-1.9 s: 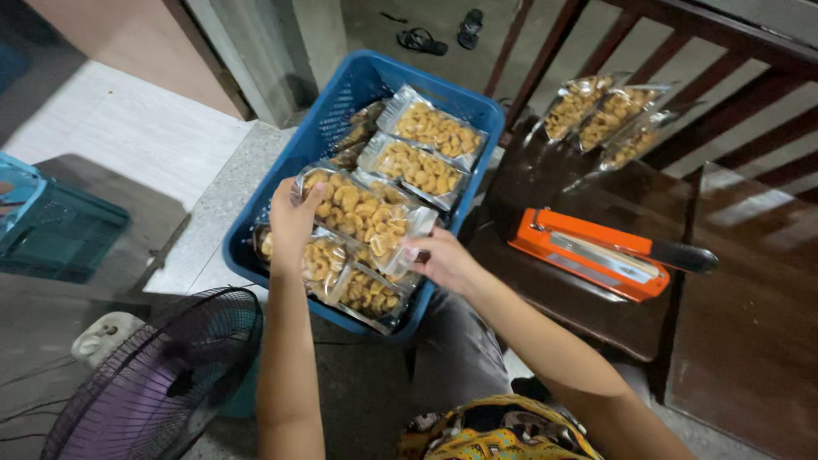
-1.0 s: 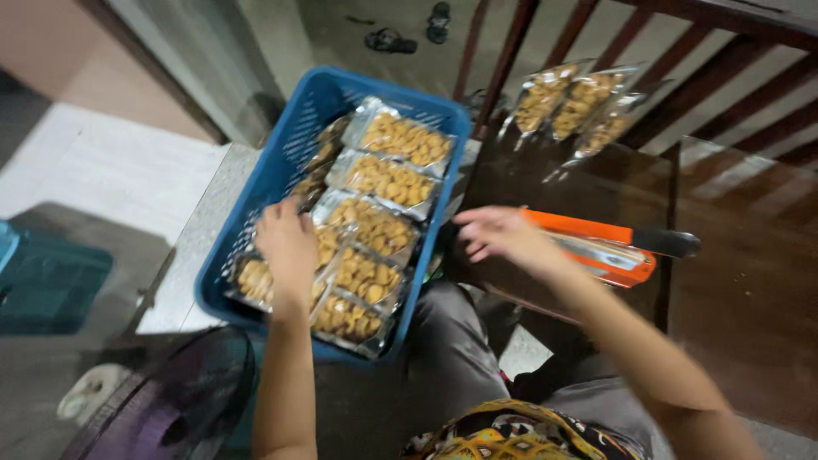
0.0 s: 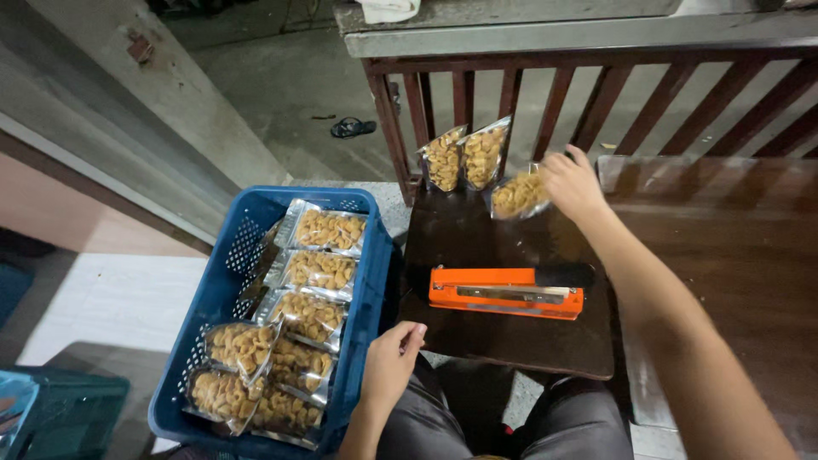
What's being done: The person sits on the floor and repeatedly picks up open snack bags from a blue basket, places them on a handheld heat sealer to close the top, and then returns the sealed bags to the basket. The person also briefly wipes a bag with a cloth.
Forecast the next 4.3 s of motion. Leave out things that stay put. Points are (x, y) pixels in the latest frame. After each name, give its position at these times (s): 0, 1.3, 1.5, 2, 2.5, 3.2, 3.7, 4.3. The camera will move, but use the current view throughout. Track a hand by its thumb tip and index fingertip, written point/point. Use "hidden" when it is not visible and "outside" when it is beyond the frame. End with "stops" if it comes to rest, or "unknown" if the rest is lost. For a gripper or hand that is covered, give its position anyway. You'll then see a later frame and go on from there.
clear snack pouch: (521, 194) (514, 370) (511, 359) (516, 347) stops
left hand: (423, 326)/(419, 326) (502, 364)/(505, 356) (503, 354)/(506, 353) (505, 342)/(509, 343) (504, 338)/(509, 338) (506, 339)/(508, 338) (506, 336)/(508, 339) (507, 333)/(486, 306)
right hand: (549, 181)/(543, 171) (559, 267)/(565, 250) (580, 262)/(591, 257) (585, 268)/(589, 267) (583, 270)/(587, 265) (582, 270)/(576, 271) (583, 269)/(576, 272) (577, 270)/(589, 263)

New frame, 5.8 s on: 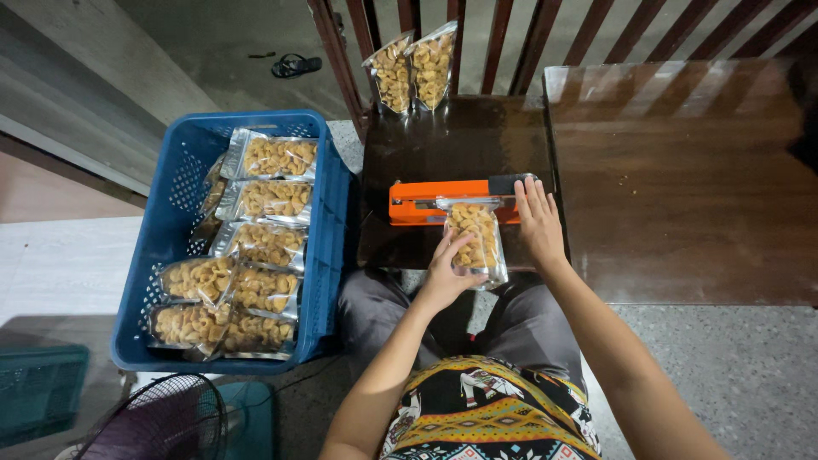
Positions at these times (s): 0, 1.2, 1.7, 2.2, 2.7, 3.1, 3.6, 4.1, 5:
clear snack pouch: (474, 240) (473, 265) (366, 252) (228, 218) (210, 239) (196, 246) stops
clear snack pouch: (432, 69) (432, 69) (432, 69) (432, 69) (432, 69) (432, 69) (432, 69) (426, 78) (465, 265)
left hand: (484, 279)/(474, 237) (448, 309)/(463, 292) (308, 273)/(295, 240) (178, 220)/(168, 221) (199, 232)/(167, 219) (308, 183)/(284, 149) (390, 168)/(396, 131) (404, 173)/(402, 139) (454, 282)/(451, 259)
right hand: (527, 211)/(521, 183) (514, 198)/(511, 185) (419, 235)/(404, 213) (267, 222)/(270, 206) (271, 220)/(271, 222) (412, 99)/(411, 81) (451, 87)/(440, 47) (441, 59)/(435, 52) (508, 165)/(518, 146)

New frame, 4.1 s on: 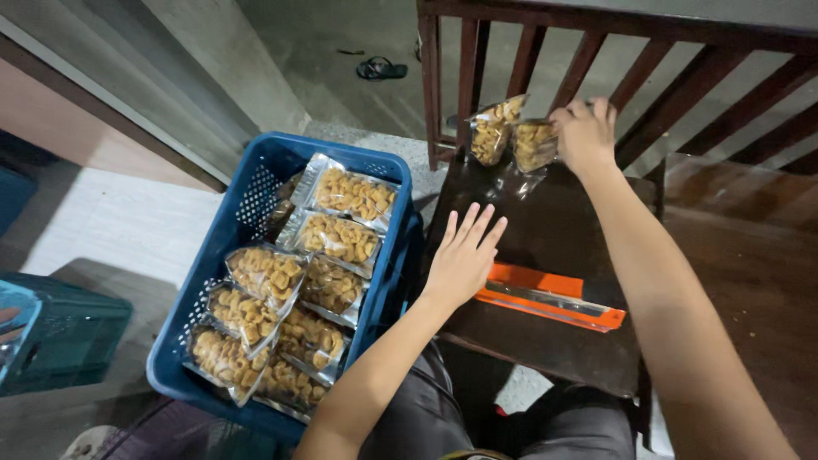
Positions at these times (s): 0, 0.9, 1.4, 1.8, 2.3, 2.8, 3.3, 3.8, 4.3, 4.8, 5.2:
clear snack pouch: (536, 144) (535, 377) (532, 344) (537, 345) (534, 343) (536, 346) stops
orange heat sealer: (547, 298) (532, 293) (531, 284) (525, 281) stops
left hand: (492, 254)/(501, 220) (521, 396)/(518, 357) (528, 358)/(515, 339) (536, 355)/(522, 332) (533, 355)/(519, 330) (536, 361)/(518, 332) (536, 358)/(519, 334) stops
right hand: (560, 130)/(554, 121) (621, 287)/(640, 269) (625, 256)/(619, 257) (617, 270)/(609, 264) (615, 273)/(605, 269) stops

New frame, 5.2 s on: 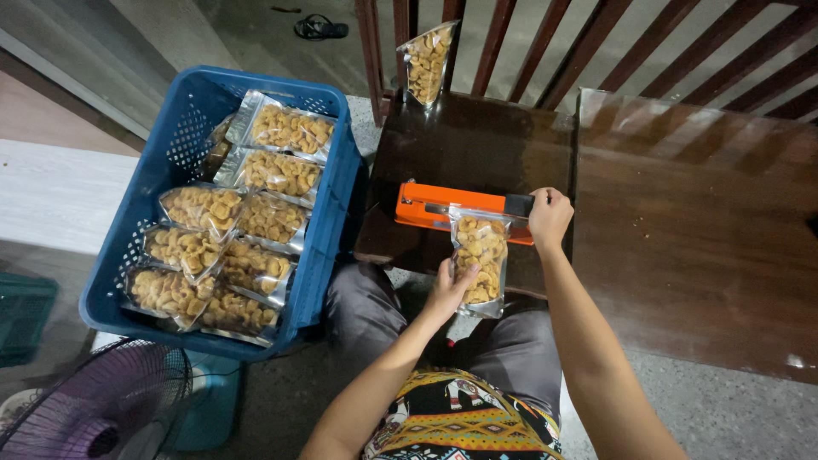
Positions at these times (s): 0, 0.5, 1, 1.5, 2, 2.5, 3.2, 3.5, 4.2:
clear snack pouch: (481, 261) (481, 260) (476, 267) (410, 301) (272, 157) (222, 158) stops
clear snack pouch: (428, 64) (428, 64) (428, 64) (428, 64) (428, 64) (428, 64) (410, 73) (431, 101) (478, 275)
left hand: (475, 267)/(464, 260) (476, 265)/(470, 259) (466, 275)/(458, 272) (360, 309)/(373, 263) (210, 192)/(174, 176) (222, 186)/(198, 178) (248, 164)/(236, 149) (292, 173)/(285, 150) (466, 276)/(465, 261)
right hand: (544, 190)/(535, 192) (544, 191)/(536, 193) (545, 193)/(568, 169) (446, 282)/(438, 254) (310, 156)/(314, 155) (263, 157)/(274, 161) (425, 62)/(420, 59) (475, 69)/(472, 61) (528, 187)/(542, 168)

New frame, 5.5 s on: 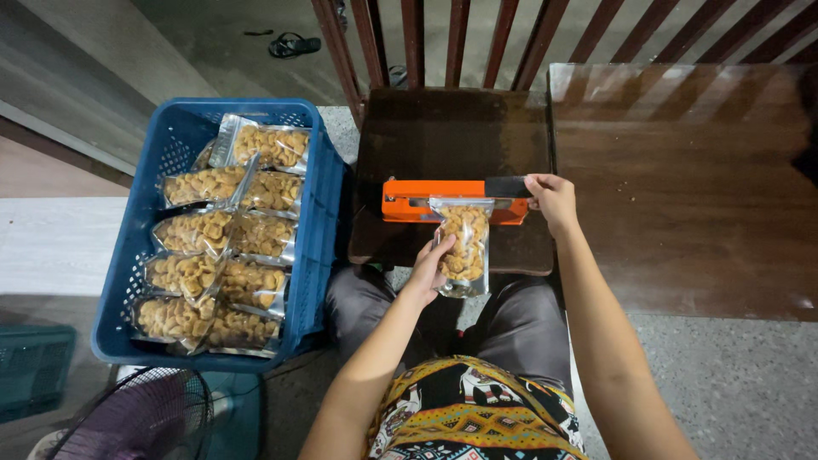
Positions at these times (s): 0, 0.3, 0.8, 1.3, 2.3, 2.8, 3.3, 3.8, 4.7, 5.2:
clear snack pouch: (463, 245) (463, 246) (463, 245) (463, 246) (464, 247) (465, 247) (467, 246) (466, 246) (467, 252) (484, 296)
left hand: (452, 238)/(458, 235) (452, 238)/(457, 236) (452, 238)/(457, 236) (453, 240)/(456, 237) (454, 242)/(454, 238) (457, 241)/(458, 236) (456, 241)/(457, 237) (457, 240)/(457, 235) (457, 249)/(463, 242) (466, 299)/(473, 282)
right hand: (529, 178)/(526, 179) (530, 177)/(525, 178) (532, 176)/(526, 178) (532, 174)/(527, 177) (531, 173)/(526, 177) (529, 174)/(525, 176) (529, 173)/(529, 175) (530, 177)/(531, 177) (536, 170)/(534, 160) (521, 243)/(512, 239)

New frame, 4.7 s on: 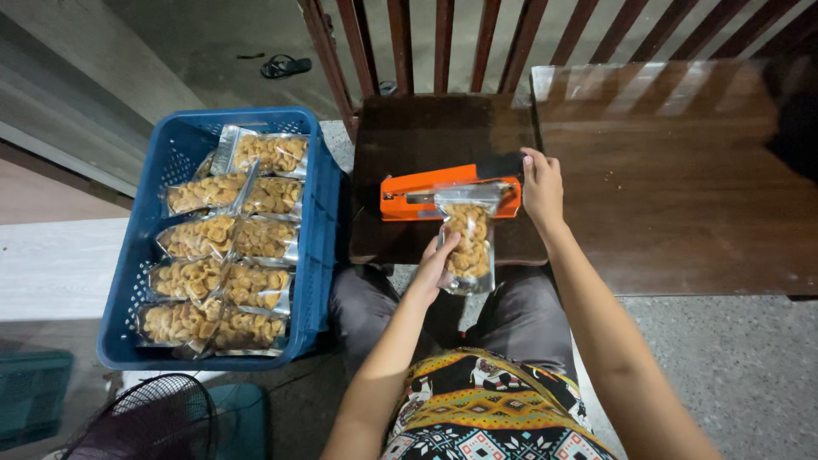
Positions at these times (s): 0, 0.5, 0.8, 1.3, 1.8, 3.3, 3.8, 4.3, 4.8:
clear snack pouch: (468, 239) (487, 276) (474, 294) (447, 297) (450, 300) (214, 157) stops
left hand: (457, 238)/(462, 233) (471, 279)/(475, 266) (452, 290)/(462, 276) (416, 293)/(436, 282) (427, 297)/(443, 284) (226, 212)/(210, 200) (224, 191)/(212, 179) (354, 200)/(355, 183) (466, 224)/(491, 197)
right hand: (528, 159)/(526, 150) (519, 225)/(510, 224) (506, 261)/(496, 251) (508, 220)/(492, 230) (508, 247)/(486, 231) (240, 168)/(248, 164) (289, 176)/(283, 173) (500, 234)/(494, 214) (599, 253)/(607, 232)

